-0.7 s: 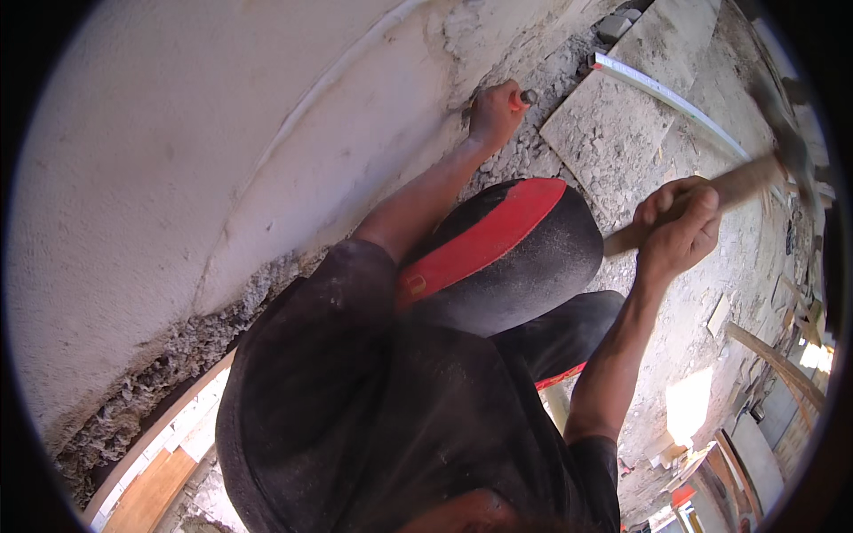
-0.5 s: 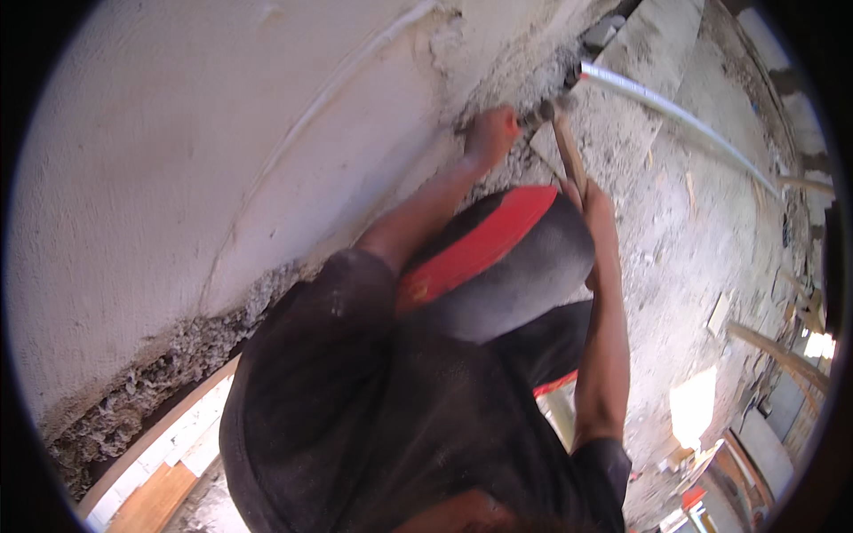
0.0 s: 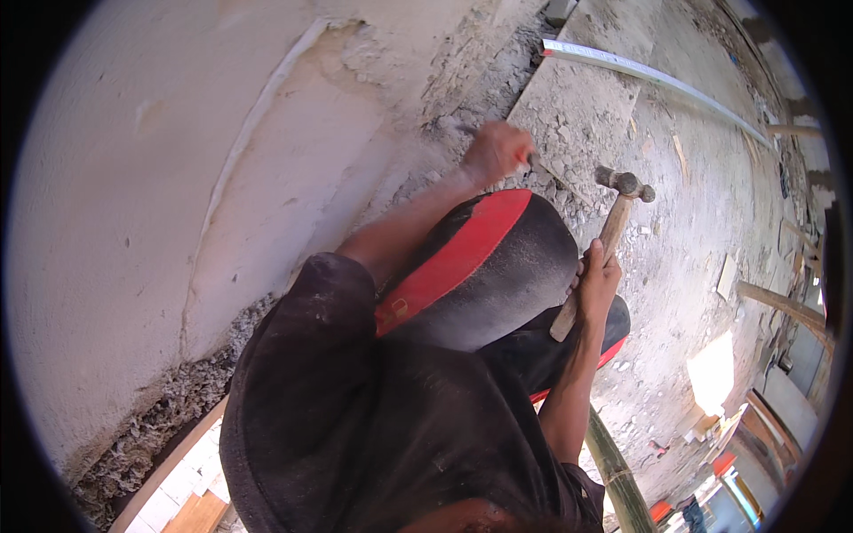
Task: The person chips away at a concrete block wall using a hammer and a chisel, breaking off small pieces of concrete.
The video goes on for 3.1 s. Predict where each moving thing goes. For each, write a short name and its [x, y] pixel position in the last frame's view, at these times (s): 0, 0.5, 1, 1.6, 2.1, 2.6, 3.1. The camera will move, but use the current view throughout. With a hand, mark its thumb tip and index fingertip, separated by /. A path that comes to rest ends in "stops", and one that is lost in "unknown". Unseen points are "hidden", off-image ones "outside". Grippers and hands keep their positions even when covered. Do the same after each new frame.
wooden-handled ball-peen hammer: [613, 229] [640, 229] [653, 213] [555, 159] [601, 161] [596, 198] [587, 239]
metal chisel with orange grip: [501, 145] [485, 124] [486, 110] [478, 116] [476, 116] [484, 126] [486, 119]
left hand: [525, 154]/[523, 152] [509, 128]/[504, 124] [506, 108]/[503, 104] [506, 112]/[505, 106] [499, 118]/[494, 112] [510, 127]/[502, 124] [516, 127]/[504, 120]
right hand: [596, 239]/[587, 255] [619, 244]/[606, 261] [606, 208]/[599, 212] [560, 186]/[560, 203] [589, 183]/[575, 206] [580, 210]/[567, 230] [577, 247]/[564, 265]

